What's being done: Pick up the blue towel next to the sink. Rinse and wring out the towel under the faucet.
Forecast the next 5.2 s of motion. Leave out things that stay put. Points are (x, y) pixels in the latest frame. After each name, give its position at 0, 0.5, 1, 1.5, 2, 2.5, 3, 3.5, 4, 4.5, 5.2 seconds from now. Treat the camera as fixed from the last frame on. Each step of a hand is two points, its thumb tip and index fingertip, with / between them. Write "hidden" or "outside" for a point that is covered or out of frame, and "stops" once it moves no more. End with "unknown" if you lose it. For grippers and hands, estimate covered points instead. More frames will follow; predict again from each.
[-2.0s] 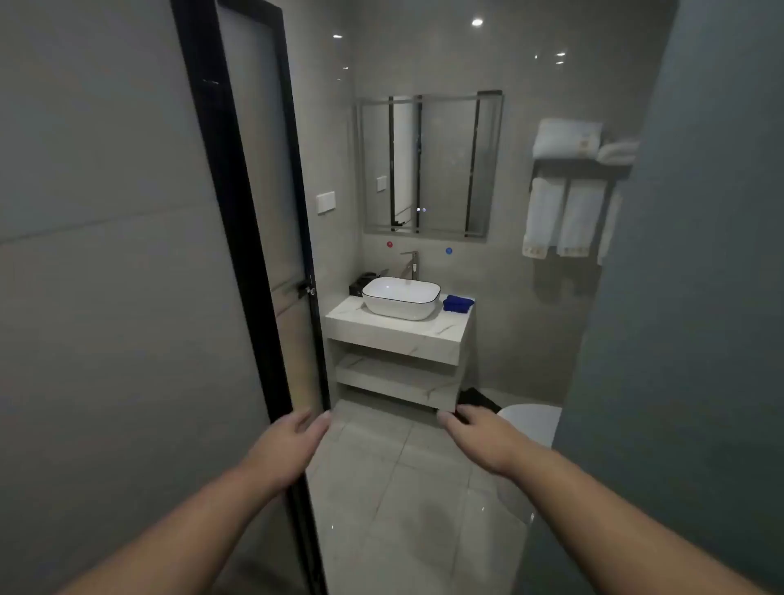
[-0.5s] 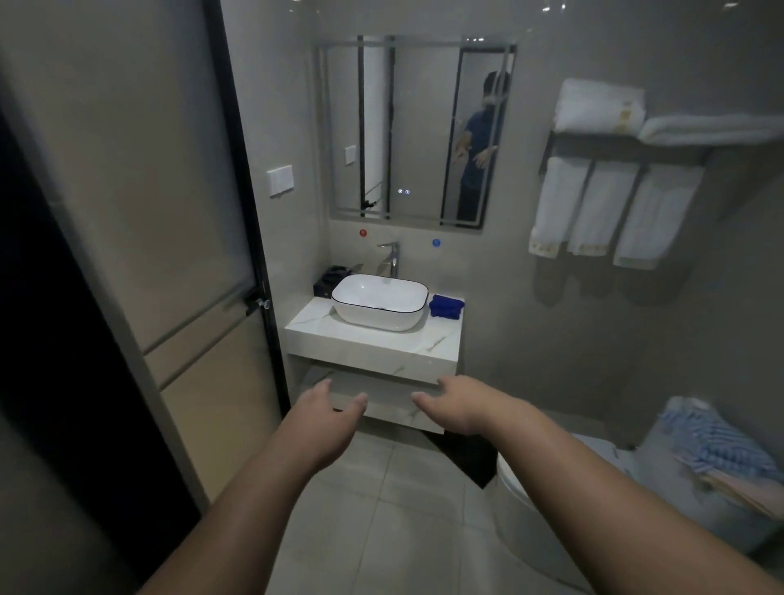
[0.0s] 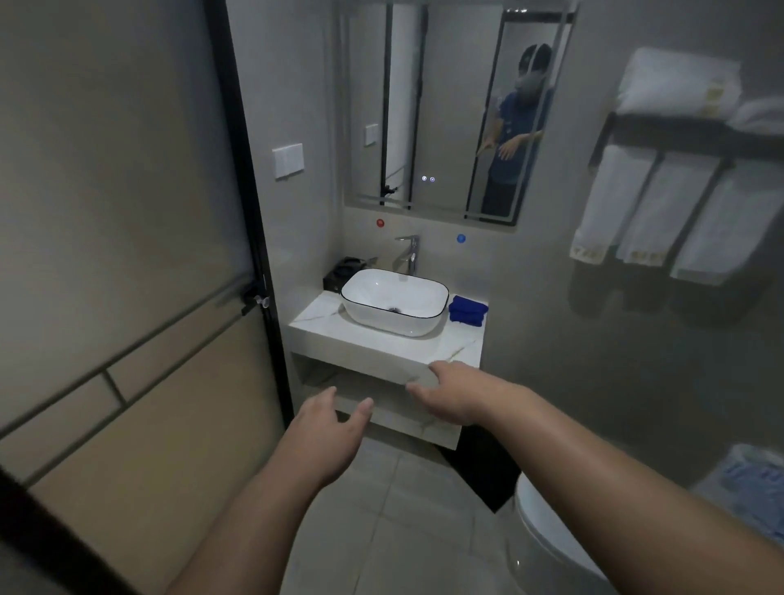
blue towel: (468, 310) (468, 310) (468, 310) (468, 310) (468, 310) (468, 304) (464, 319) (450, 239) (404, 262) (402, 268) (403, 261)
left hand: (368, 397)/(331, 383) (408, 301)/(382, 296) (387, 271)/(368, 270) (392, 255)/(381, 256) (409, 245)/(405, 240) (424, 251)/(421, 247) (417, 258)/(417, 255) (421, 252)/(420, 246) (384, 268)/(382, 272) (388, 264)/(387, 267) (397, 238)/(400, 237)
right hand: (408, 381)/(432, 364) (449, 307)/(458, 299) (424, 277)/(433, 275) (417, 258)/(429, 257) (443, 277)/(445, 282) (461, 304)/(459, 303) (464, 312)/(467, 317) (459, 219)/(455, 221) (426, 243)/(423, 243) (432, 277)/(441, 280) (444, 298)/(442, 302)

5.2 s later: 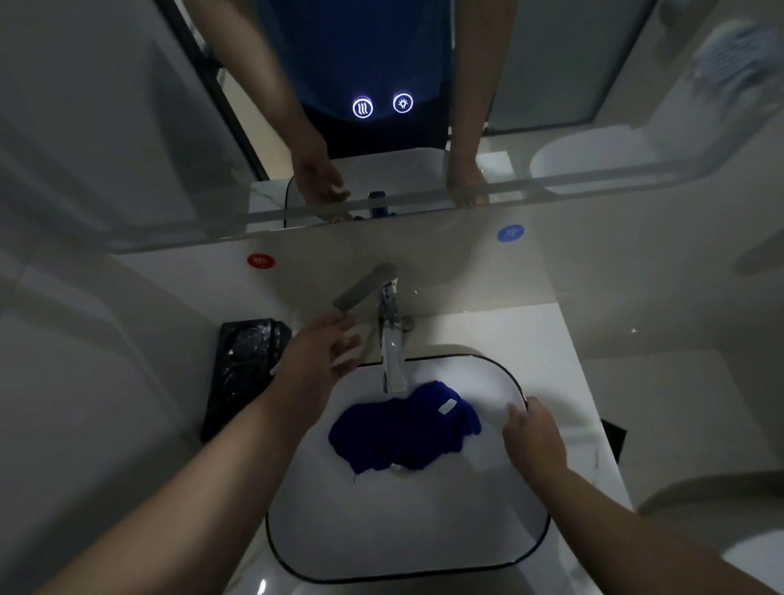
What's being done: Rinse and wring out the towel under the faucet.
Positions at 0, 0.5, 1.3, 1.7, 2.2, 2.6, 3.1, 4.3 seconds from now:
blue towel: (404, 428) (417, 422) (427, 420) (428, 443) (407, 433) (431, 421) (413, 426) (352, 467)
left hand: (342, 331)/(350, 317) (407, 443)/(384, 407) (381, 421)/(374, 421) (416, 423)/(397, 416) (418, 470)/(393, 418) (428, 402)/(410, 408) (398, 408)/(391, 403) (345, 483)/(344, 429)
right hand: (514, 408)/(513, 420) (525, 424)/(518, 425) (515, 408)/(515, 415) (514, 409)/(516, 416) (515, 411)/(520, 419) (516, 410)/(519, 419) (479, 419)/(467, 407) (376, 340)/(354, 329)

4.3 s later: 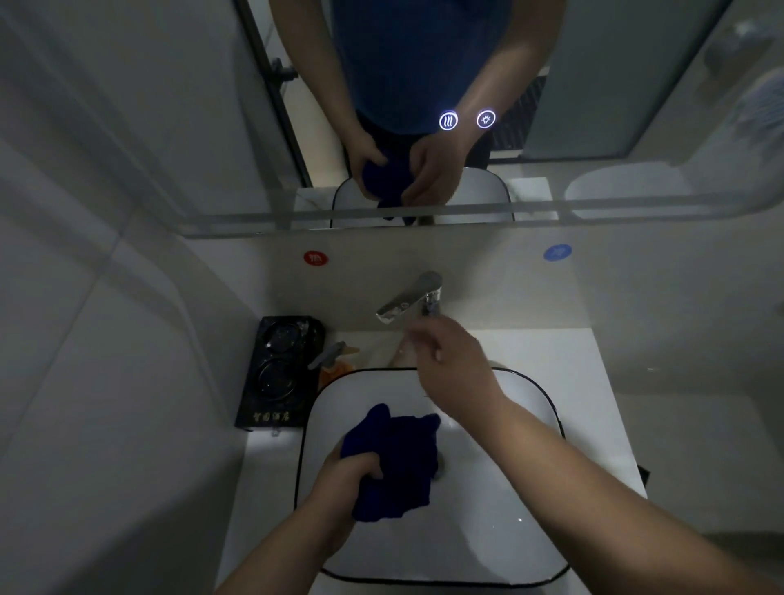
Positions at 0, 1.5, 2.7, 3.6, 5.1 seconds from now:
blue towel: (394, 461) (448, 475) (455, 464) (449, 461) (459, 482)
left hand: (384, 478)/(382, 427) (471, 467)/(480, 454) (480, 493)/(497, 492) (482, 486)/(459, 469) (478, 509)/(469, 496)
right hand: (425, 341)/(404, 329) (405, 410)/(405, 426) (436, 389)/(407, 406) (441, 405)/(436, 419) (425, 424)/(403, 413)

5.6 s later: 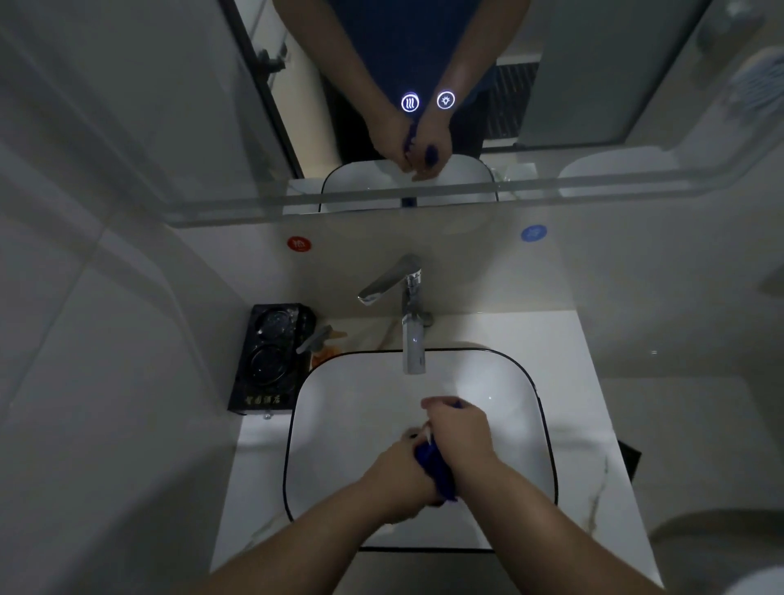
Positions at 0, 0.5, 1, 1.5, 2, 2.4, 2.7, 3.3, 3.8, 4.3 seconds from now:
blue towel: (435, 464) (435, 452) (461, 428) (462, 438) (449, 412) (434, 430) (448, 434) (411, 401) (447, 378) (497, 394)
right hand: (423, 407)/(418, 413) (411, 384)/(349, 366) (401, 373)/(368, 378) (407, 385)/(389, 400) (411, 370)/(399, 382) (436, 384)/(418, 374) (439, 390)/(424, 384) (457, 379)/(431, 379) (496, 392)/(479, 396) (581, 374)/(544, 374)

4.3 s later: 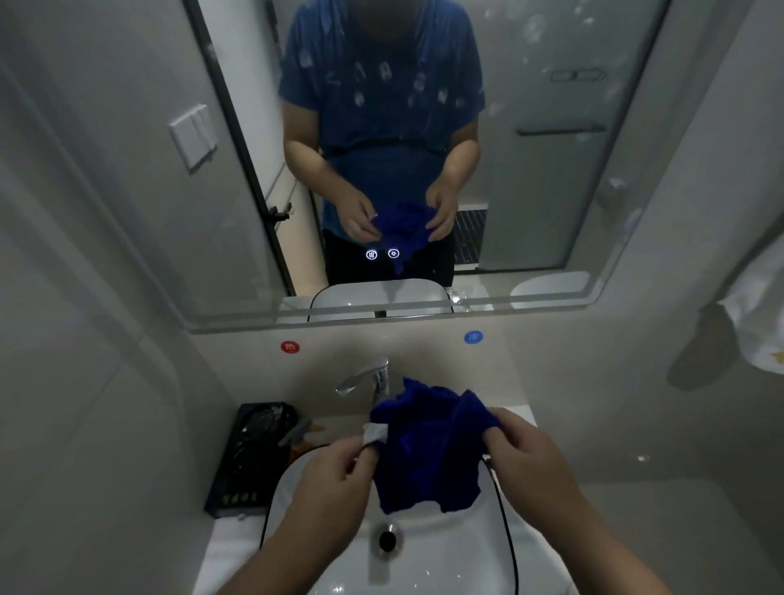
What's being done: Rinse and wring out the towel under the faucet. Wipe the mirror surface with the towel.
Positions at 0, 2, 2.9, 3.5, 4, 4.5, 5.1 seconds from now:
blue towel: (430, 444) hidden outside (283, 48) outside (237, 86) (178, 6)

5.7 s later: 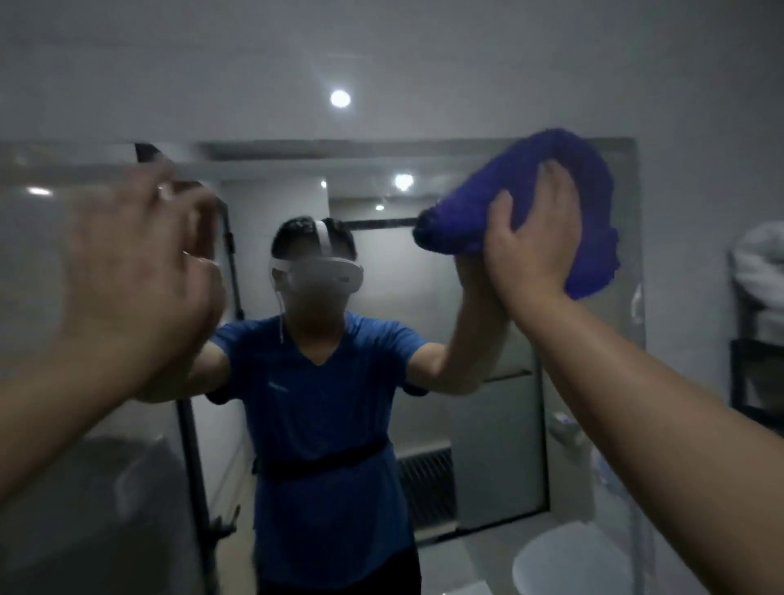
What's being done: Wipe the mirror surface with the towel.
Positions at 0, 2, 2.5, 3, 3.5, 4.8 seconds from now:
blue towel: (533, 215) (465, 547) (533, 179) (587, 349) (571, 158) (367, 151)
left hand: (224, 281)/(214, 227) (460, 363)/(471, 301) (456, 371)/(468, 308) (405, 362)/(426, 340) (327, 279)/(331, 224) (415, 225)/(416, 113)
right hand: (504, 187)/(536, 167) (427, 583)/(414, 540) (485, 189)/(499, 142) (559, 355)/(572, 305) (528, 129)/(554, 101) (368, 139)/(355, 114)

